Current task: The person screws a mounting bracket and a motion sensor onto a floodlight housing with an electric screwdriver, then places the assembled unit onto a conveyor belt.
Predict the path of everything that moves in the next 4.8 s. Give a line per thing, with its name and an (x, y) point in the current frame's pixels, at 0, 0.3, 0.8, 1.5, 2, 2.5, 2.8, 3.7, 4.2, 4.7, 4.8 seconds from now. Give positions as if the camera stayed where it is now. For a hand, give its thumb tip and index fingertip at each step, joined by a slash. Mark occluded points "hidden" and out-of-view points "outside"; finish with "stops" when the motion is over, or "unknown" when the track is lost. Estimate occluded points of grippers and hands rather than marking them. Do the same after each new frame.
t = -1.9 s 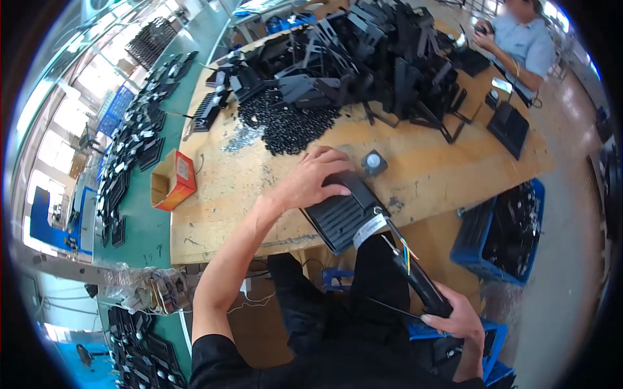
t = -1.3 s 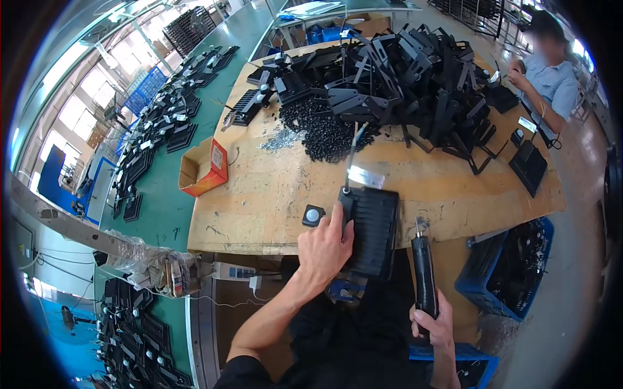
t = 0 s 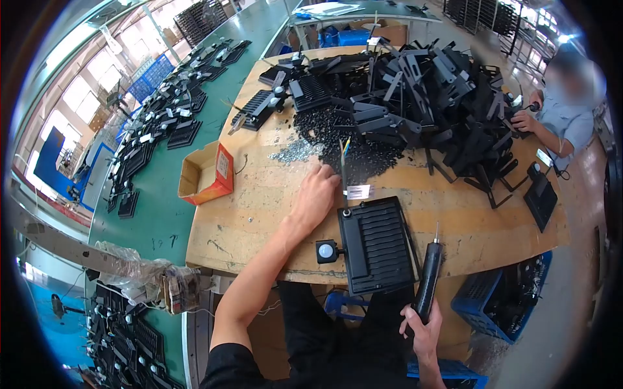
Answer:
black electric screwdriver: (427, 280) (430, 286) (407, 318) (367, 348) (373, 324) (397, 310) (400, 313) (399, 346) (395, 340) (401, 335) (401, 335)
small black screw: hidden hidden hidden (335, 304) (345, 263) (379, 255) (385, 256) (382, 292) (382, 287) (382, 282) (380, 281)
left hand: (333, 185)/(335, 182) (331, 189)/(338, 179) (315, 241)/(318, 236) (328, 295)/(331, 296) (323, 270)/(333, 255) (282, 171)/(286, 166) (282, 166)/(283, 165) (371, 281)/(377, 279) (380, 286)/(384, 282) (395, 234)/(402, 223) (403, 220)/(403, 206)
right hand: (409, 309)/(415, 300) (412, 316)/(418, 305) (393, 353)/(420, 313) (375, 384)/(386, 338) (366, 366)/(384, 324) (387, 345)/(404, 306) (388, 350)/(404, 312) (392, 376)/(405, 344) (387, 372)/(400, 338) (393, 367)/(407, 333) (394, 365)/(409, 330)

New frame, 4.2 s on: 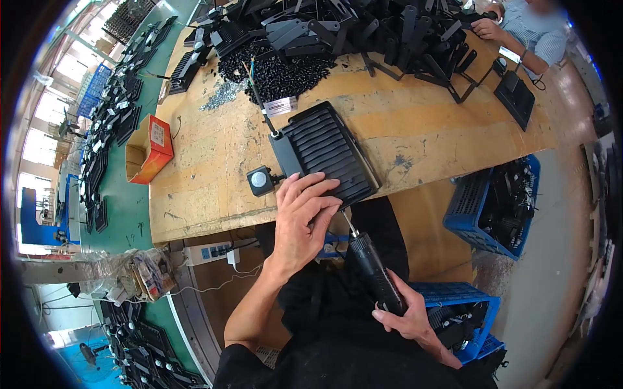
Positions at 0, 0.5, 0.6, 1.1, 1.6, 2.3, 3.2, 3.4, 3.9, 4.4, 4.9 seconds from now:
black electric screwdriver: (375, 272) (382, 265) (381, 265) (373, 268) (373, 272) (369, 272) (384, 278) (404, 268) (422, 227) (400, 197) (246, 187)
black floodlight with motion sensor: (324, 159) (322, 160) (322, 161) (320, 161) (320, 161) (318, 159) (307, 170) (307, 171) (273, 184) (173, 360) (98, 288)
left hand: (332, 208)/(335, 203) (331, 139)/(335, 125) (340, 124)/(336, 108) (347, 124)/(333, 116) (345, 125)/(333, 118) (348, 126)/(331, 103) (309, 200)/(334, 218) (321, 203)/(338, 217) (274, 199)/(280, 191) outside/(160, 379) (105, 296)/(107, 293)
right hand: (374, 314)/(382, 269) (380, 306)/(389, 262) (381, 303)/(390, 258) (372, 305)/(385, 260) (368, 310)/(380, 268) (368, 310)/(368, 272) (391, 319)/(393, 316) (392, 303)/(393, 302) (416, 275)/(415, 265) (401, 245)/(399, 216) (259, 227)/(261, 180)

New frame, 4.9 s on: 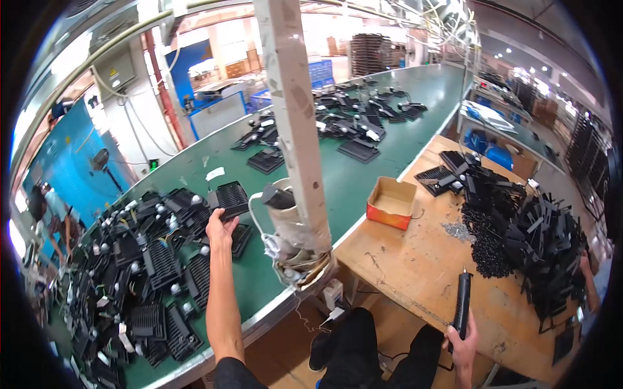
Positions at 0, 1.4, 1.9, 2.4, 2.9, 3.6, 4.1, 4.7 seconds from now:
black electric screwdriver: (462, 305) hidden hidden hidden (504, 366) (528, 327) (523, 325) (522, 325)
black floodlight with motion sensor: (230, 200) (201, 190) (201, 190) (201, 190) hidden hidden hidden hidden
black floodlight with motion sensor: (266, 160) hidden hidden hidden (473, 314) (491, 311) stops

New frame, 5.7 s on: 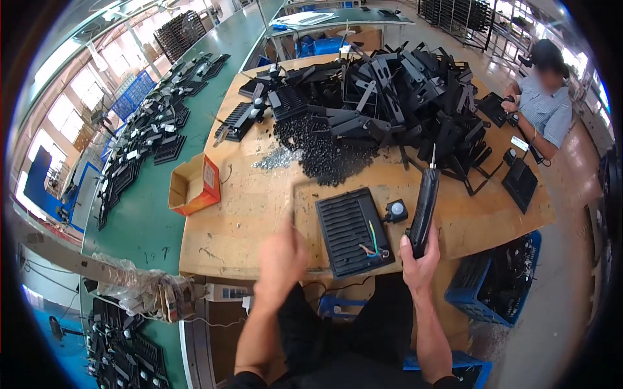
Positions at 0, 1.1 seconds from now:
black electric screwdriver: (423, 212) (427, 275)
black U-shaped mounting bracket: (294, 202) (339, 235)
left hand: (297, 226)/(292, 210) (256, 201)/(257, 196)
right hand: (406, 239)/(422, 217) (415, 296)/(421, 285)

